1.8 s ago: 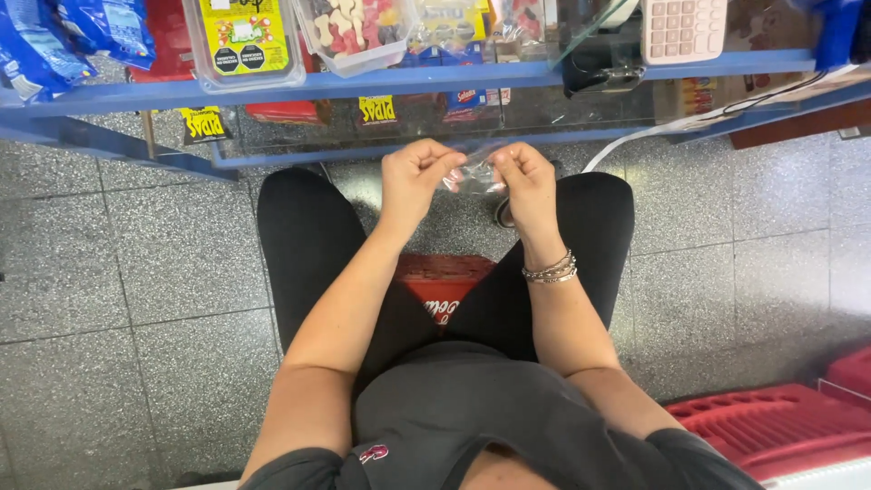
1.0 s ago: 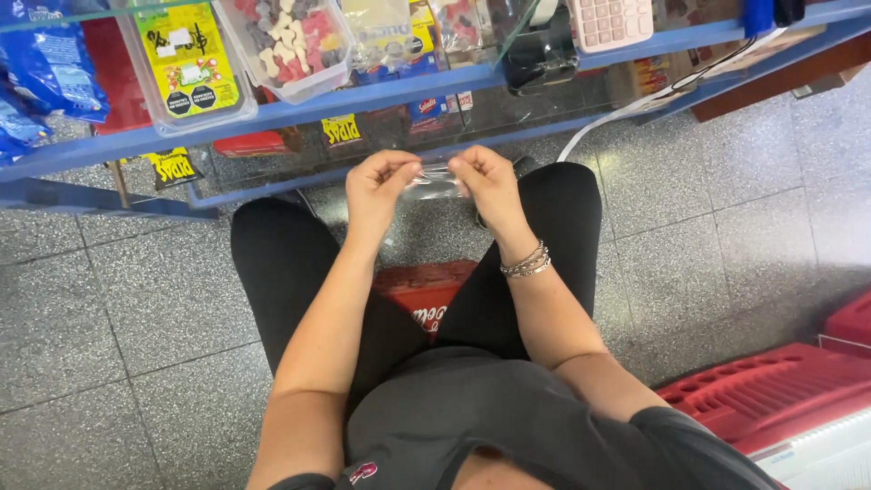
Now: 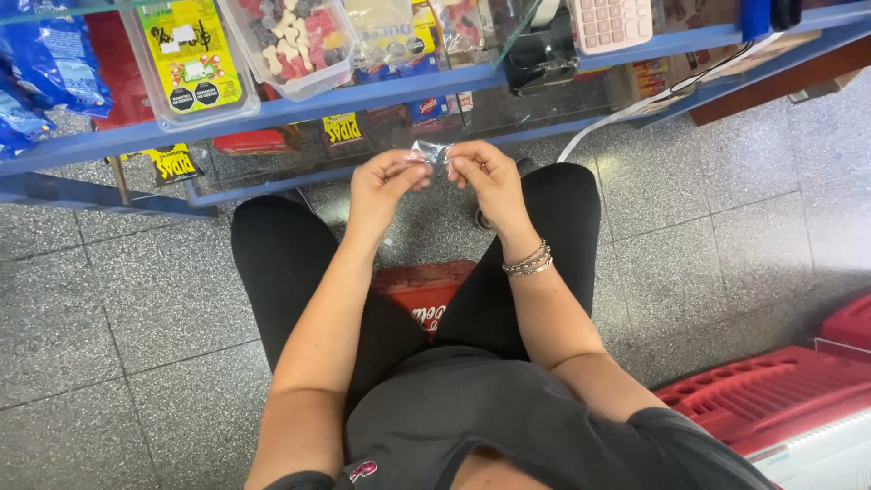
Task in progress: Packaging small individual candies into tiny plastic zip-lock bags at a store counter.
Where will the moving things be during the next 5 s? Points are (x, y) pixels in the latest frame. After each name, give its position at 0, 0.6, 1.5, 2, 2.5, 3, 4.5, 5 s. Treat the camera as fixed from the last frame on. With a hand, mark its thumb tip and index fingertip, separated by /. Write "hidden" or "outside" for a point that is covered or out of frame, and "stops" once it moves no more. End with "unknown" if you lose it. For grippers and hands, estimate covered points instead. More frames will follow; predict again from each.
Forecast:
small clear plastic zip-lock bag: (431, 155) (436, 169) (446, 169) (439, 173) (434, 164) (435, 163) (443, 173) (431, 168)
left hand: (429, 168)/(426, 158) (423, 165)/(420, 153) (431, 163)/(437, 163) (422, 162)/(427, 168) (422, 160)/(423, 171) (421, 164)/(417, 175) (429, 168)/(422, 186) (419, 159)/(410, 175)
right hand: (454, 160)/(449, 152) (452, 159)/(455, 172) (459, 153)/(457, 157) (453, 156)/(451, 161) (458, 150)/(454, 168) (455, 162)/(458, 173) (462, 156)/(461, 174) (450, 153)/(453, 164)

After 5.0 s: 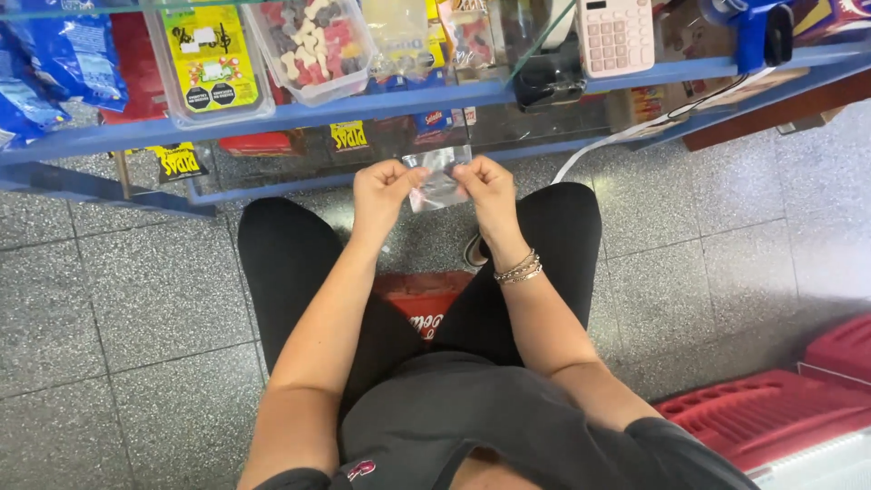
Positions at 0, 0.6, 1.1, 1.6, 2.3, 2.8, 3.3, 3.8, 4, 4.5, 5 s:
left hand: (426, 169)/(416, 184) (427, 159)/(427, 175) (447, 186)/(440, 156) (451, 184)/(445, 157) (436, 170)/(435, 165) (418, 154)/(421, 155) (430, 164)/(423, 173) (430, 162)/(430, 168) (420, 163)/(425, 162) (429, 169)/(431, 160) (420, 163)/(427, 158)
right hand: (456, 165)/(458, 176) (458, 157)/(452, 163) (452, 168)/(453, 153) (446, 176)/(449, 159) (441, 171)/(460, 144) (437, 179)/(439, 175) (467, 159)/(464, 174) (462, 158)/(457, 168) (457, 163)/(452, 163) stops

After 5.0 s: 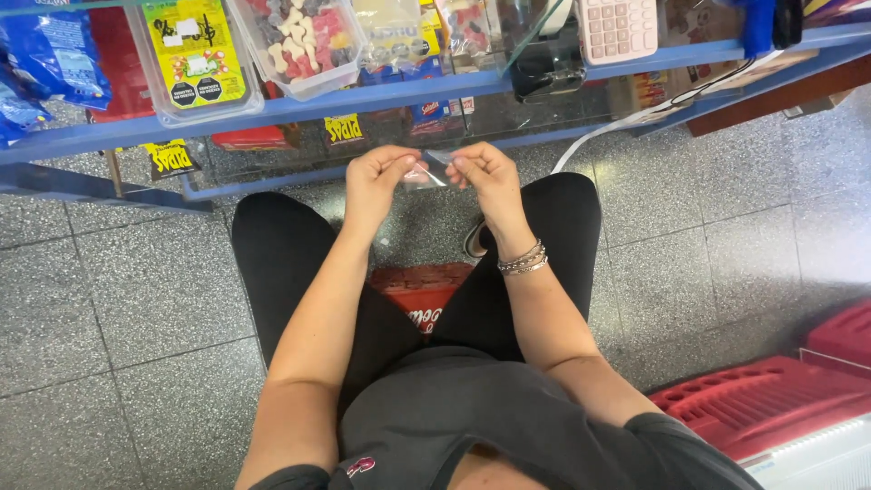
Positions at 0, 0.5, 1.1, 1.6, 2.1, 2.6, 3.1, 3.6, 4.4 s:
small clear plastic zip-lock bag: (430, 169) (433, 163) (436, 166) (434, 168) (431, 162) (434, 146) (437, 169) (435, 176) hidden
left hand: (416, 157)/(423, 151) (411, 154)/(412, 159) (441, 170)/(434, 163) (430, 164)/(426, 166) (426, 168)/(417, 171) (426, 171)/(433, 170) (439, 189)/(436, 185) (429, 196)/(428, 190) (402, 204)/(403, 206)
right hand: (456, 159)/(452, 154) (455, 155)/(453, 156) (439, 165)/(438, 159) (439, 164)/(442, 162) (438, 168)/(444, 167) (449, 167)/(457, 163) (448, 177)/(453, 177) (450, 175)/(453, 175) (422, 230)/(431, 229)

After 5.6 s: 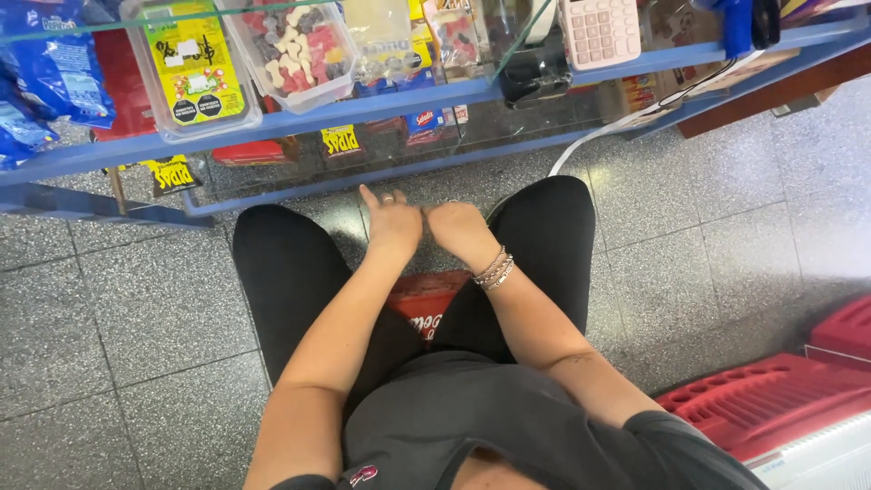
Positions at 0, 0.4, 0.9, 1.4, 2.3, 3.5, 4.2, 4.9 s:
small clear plastic zip-lock bag: hidden hidden (416, 190) (419, 163) (440, 171) (440, 161) stops
left hand: (413, 216)/(409, 217) (412, 216)/(412, 221) (406, 202)/(406, 201) (413, 181)/(412, 180) (435, 178)/(435, 173) (431, 158)/(433, 157) unknown
right hand: (433, 218)/(436, 222) (435, 215)/(439, 221) (421, 208)/(425, 209) (426, 188)/(424, 163) (445, 156)/(439, 156) (449, 153)/(444, 150) stops

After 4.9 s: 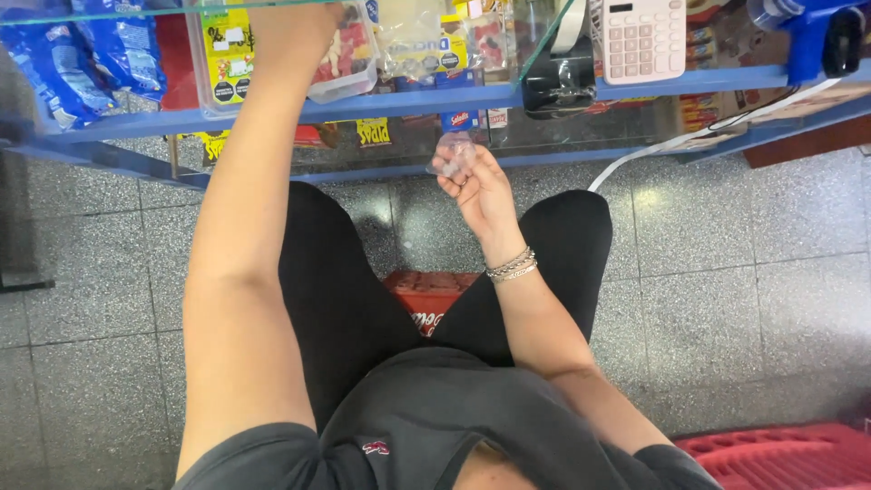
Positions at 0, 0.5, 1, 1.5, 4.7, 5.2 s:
white bone-shaped gummy candy: hidden (455, 147) (450, 153) (452, 150) (450, 171) (448, 173)
red bone-shaped gummy candy: hidden hidden hidden (371, 50) (462, 160) (462, 164)

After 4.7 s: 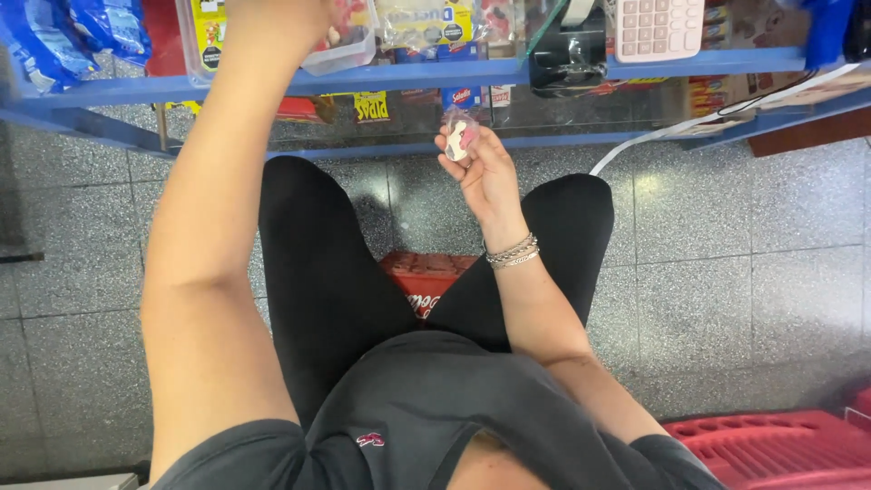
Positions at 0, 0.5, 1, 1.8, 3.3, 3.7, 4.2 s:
small clear plastic zip-lock bag: (460, 136) (464, 143) (460, 146) (432, 158) (421, 138) stops
white bone-shaped gummy candy: (456, 147) (454, 150) (451, 153) (440, 154) (432, 140) stops
red bone-shaped gummy candy: (468, 136) (468, 140) (467, 148) (434, 161) (427, 151) stops
right hand: (467, 140)/(466, 132) (469, 139)/(466, 138) (471, 139)/(468, 140) (447, 160)/(453, 152) (701, 34)/outside (674, 62)/(649, 44) (716, 72)/(707, 32)

